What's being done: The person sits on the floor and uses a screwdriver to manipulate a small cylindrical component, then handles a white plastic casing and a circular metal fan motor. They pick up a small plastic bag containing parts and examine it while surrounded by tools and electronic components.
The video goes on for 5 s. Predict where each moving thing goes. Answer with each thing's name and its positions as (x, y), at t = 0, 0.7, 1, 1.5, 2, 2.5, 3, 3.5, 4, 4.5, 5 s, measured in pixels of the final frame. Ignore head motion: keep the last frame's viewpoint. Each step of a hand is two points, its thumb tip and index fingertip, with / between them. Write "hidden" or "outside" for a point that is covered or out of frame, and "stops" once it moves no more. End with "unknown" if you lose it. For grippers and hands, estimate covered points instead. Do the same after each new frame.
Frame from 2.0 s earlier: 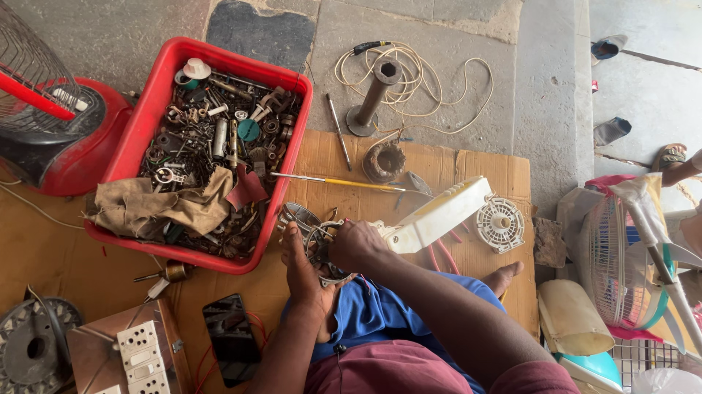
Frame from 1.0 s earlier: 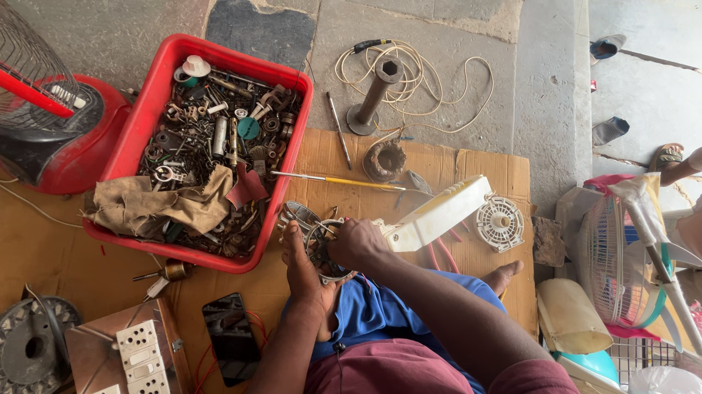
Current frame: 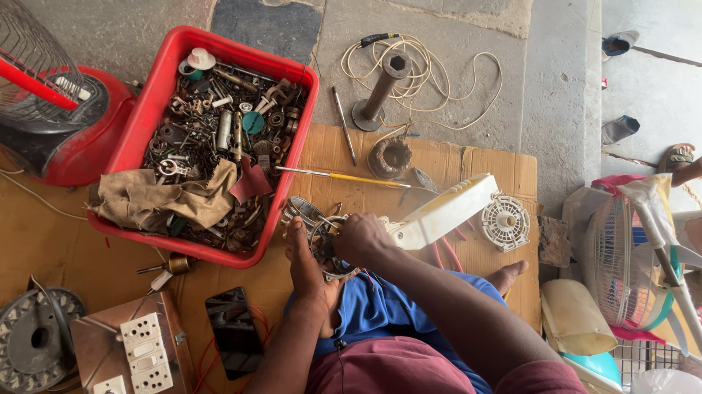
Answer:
small yellow-handled screwdriver: (332, 224) (331, 226) (329, 229) (342, 224) hidden hidden hidden hidden (340, 226) (343, 226) (353, 221)
left hand: (292, 225)/(298, 222) (294, 224)/(296, 216) (293, 224)/(300, 218) (297, 222)/(298, 216) (295, 224)/(302, 217) (293, 220)/(321, 222) (293, 224)/(320, 222) (300, 221)/(322, 217) (303, 221)/(304, 217) (306, 222)/(311, 218) (336, 240)/(318, 218)
right hand: (336, 239)/(351, 245) (337, 244)/(345, 241) (343, 246)/(340, 242) (354, 245)/(348, 246) (361, 244)/(354, 241) (512, 252)/(509, 247) (480, 244)/(477, 243) (452, 236)/(445, 231) (340, 245)/(339, 236) (342, 244)/(344, 237) (349, 243)/(346, 236)

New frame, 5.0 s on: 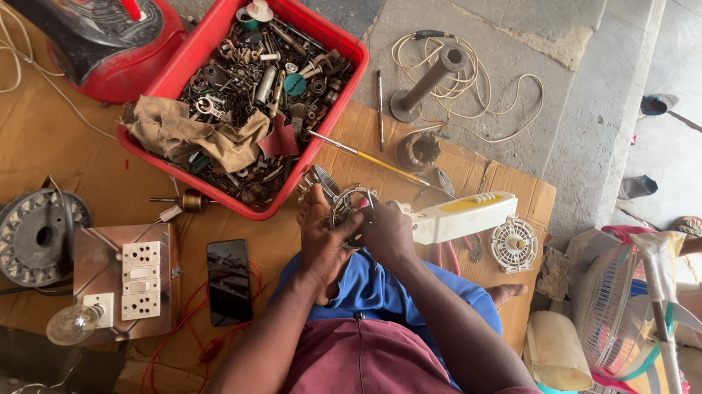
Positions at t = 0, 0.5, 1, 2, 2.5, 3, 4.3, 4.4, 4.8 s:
round metal fan motor housing: (351, 213) (354, 215) (355, 219) (356, 217) (355, 219) (354, 218) (357, 237) (355, 244) (360, 246)
small yellow-handled screwdriver: (370, 201) (374, 203) (399, 244) (505, 159) (449, 209) hidden hidden (460, 270) (463, 274)
small dull metal bushing: hidden hidden (373, 225) (516, 153) (499, 117) stops
left hand: (355, 211)/(340, 188) (350, 215)/(337, 198) (346, 216)/(346, 203) (349, 221)/(320, 184) (326, 208)/(320, 189) (322, 198)/(323, 183) (322, 219)/(337, 229) (321, 227)/(333, 253) (320, 218)/(315, 226)
right hand: (361, 222)/(360, 215) (360, 229)/(355, 220) (378, 230)/(378, 218) (480, 149)/(477, 140) (451, 206)/(447, 193) (364, 231)/(365, 217) (459, 228)/(457, 224) (466, 234)/(464, 231) (477, 253)/(477, 250)

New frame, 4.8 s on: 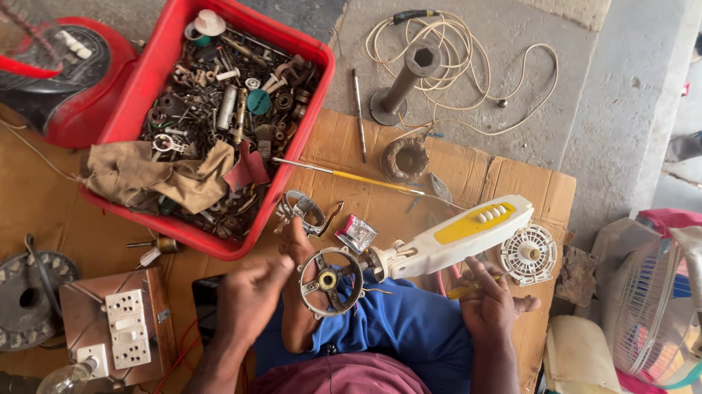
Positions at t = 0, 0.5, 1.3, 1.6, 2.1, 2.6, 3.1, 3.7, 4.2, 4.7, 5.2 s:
small yellow-handled screwdriver: (465, 291) (468, 287) (445, 285) (440, 286) (431, 289) (430, 295) (423, 295) (414, 292) (413, 303) (420, 259) (426, 226)
small clear plastic bag with pink strip: (356, 233) (358, 240) (377, 193) (405, 229) (408, 253) (401, 267) (396, 264) (392, 267) (392, 272) (382, 239) (380, 244)
left hand: (289, 261)/(289, 265) (357, 222)/(350, 216) (357, 188)/(362, 178) (389, 242)/(389, 212) (389, 270)/(393, 243) (385, 270)/(387, 255) (383, 268)/(384, 250) (373, 262)/(383, 256) (373, 267)/(378, 251) (370, 234)/(368, 221) (369, 241)/(367, 226)
right hand: (480, 267)/(480, 264) (489, 265)/(482, 262) (465, 253)/(458, 241) (407, 237)/(409, 239) (420, 264)/(422, 260) (415, 272)/(410, 260) (411, 265)/(404, 262) (403, 264)/(394, 256) (403, 266)/(397, 264) (387, 235)/(384, 209) (386, 232)/(384, 222)

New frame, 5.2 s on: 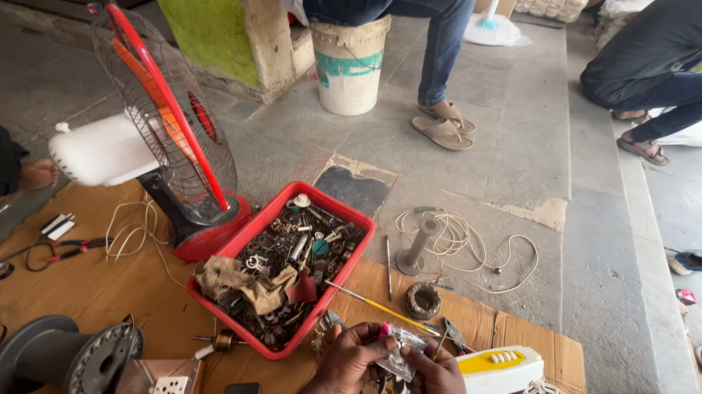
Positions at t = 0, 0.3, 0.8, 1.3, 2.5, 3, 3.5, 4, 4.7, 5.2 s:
small yellow-handled screwdriver: (439, 348) outside outside outside outside outside hidden hidden (432, 381) (448, 385)
small clear plastic bag with pink strip: (399, 348) (402, 364) (398, 375) (402, 360) (419, 366) (415, 378) (396, 359) (393, 360) (386, 371) (391, 381)
left hand: (391, 338)/(390, 330) (395, 358)/(396, 351) (384, 359)/(386, 359) (382, 349)/(385, 350) (413, 377)/(415, 364) (412, 389)/(414, 379) (390, 366)/(391, 358) (375, 367)/(371, 349) (373, 357)/(376, 341) (379, 364)/(386, 352)
right hand: (405, 349)/(404, 341) (416, 362)/(419, 364) (409, 376)/(410, 380) (426, 373)/(424, 357) (427, 385)/(428, 381) (425, 386)/(418, 384) (428, 358)/(430, 347) (407, 382)/(406, 355) (399, 384)/(401, 380) (413, 378)/(405, 367)

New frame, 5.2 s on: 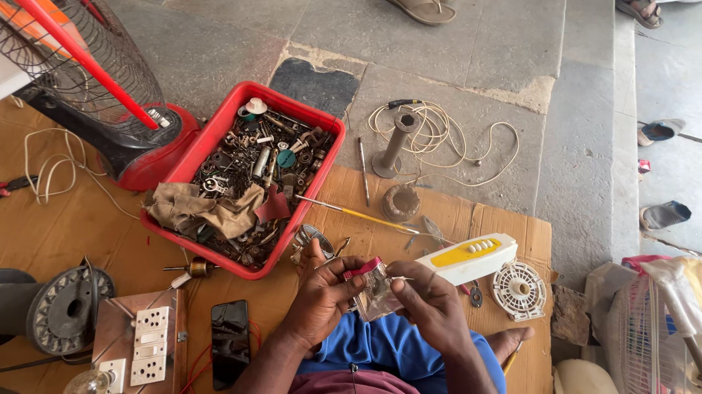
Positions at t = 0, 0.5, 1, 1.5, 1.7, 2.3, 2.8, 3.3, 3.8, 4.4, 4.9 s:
small yellow-handled screwdriver: (430, 285) (417, 288) (418, 287) (413, 302) (416, 301) (404, 295) (426, 269) hidden hidden (439, 280) (428, 312)
small clear plastic bag with pink strip: (373, 289) (369, 287) (366, 281) (362, 278) (343, 273) (331, 261) (335, 258) (333, 254) (334, 254) (347, 264) (380, 276)
small shiny metal bushing: hidden (374, 280) (379, 278) (426, 262) (428, 259) (419, 249) (416, 244) (422, 259) (435, 261) (404, 271) (426, 279)
left hand: (360, 276)/(367, 263) (361, 272)/(366, 264) (362, 270)/(359, 260) (348, 271)/(340, 259) (323, 267)/(317, 255) (312, 258)/(305, 249) (320, 251)/(313, 241) (320, 250)/(320, 234) (324, 257)/(320, 235) (335, 261)/(336, 242) (362, 284)/(361, 268)
right hand: (395, 282)/(386, 273) (375, 297)/(375, 277) (377, 291)/(379, 272) (436, 272)/(427, 263) (440, 269)/(433, 261) (431, 259)/(420, 241) (425, 249)/(413, 231) (437, 265)/(422, 269) (450, 264)/(434, 252) (412, 284)/(414, 266) (427, 289)/(428, 275)

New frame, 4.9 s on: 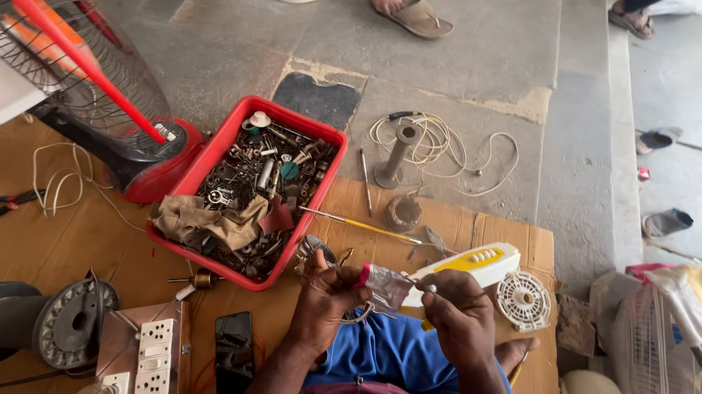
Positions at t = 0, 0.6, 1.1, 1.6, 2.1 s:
small yellow-handled screwdriver: (432, 322) (452, 324) (453, 325) (437, 302) (429, 298)
small clear plastic bag with pink strip: (384, 286) (370, 306) (364, 288) (386, 301) (383, 306)
small shiny metal bushing: (430, 289) (435, 295) (434, 298) (395, 299) hidden
left hand: (366, 294)/(365, 278) (344, 308)/(347, 286) (342, 287)/(345, 271) (370, 306)/(372, 289) (370, 309)/(372, 289)
right hand: (431, 299)/(432, 284) (442, 305)/(437, 284) (438, 310)/(433, 288) (394, 313)/(398, 295) (396, 310)/(393, 301)

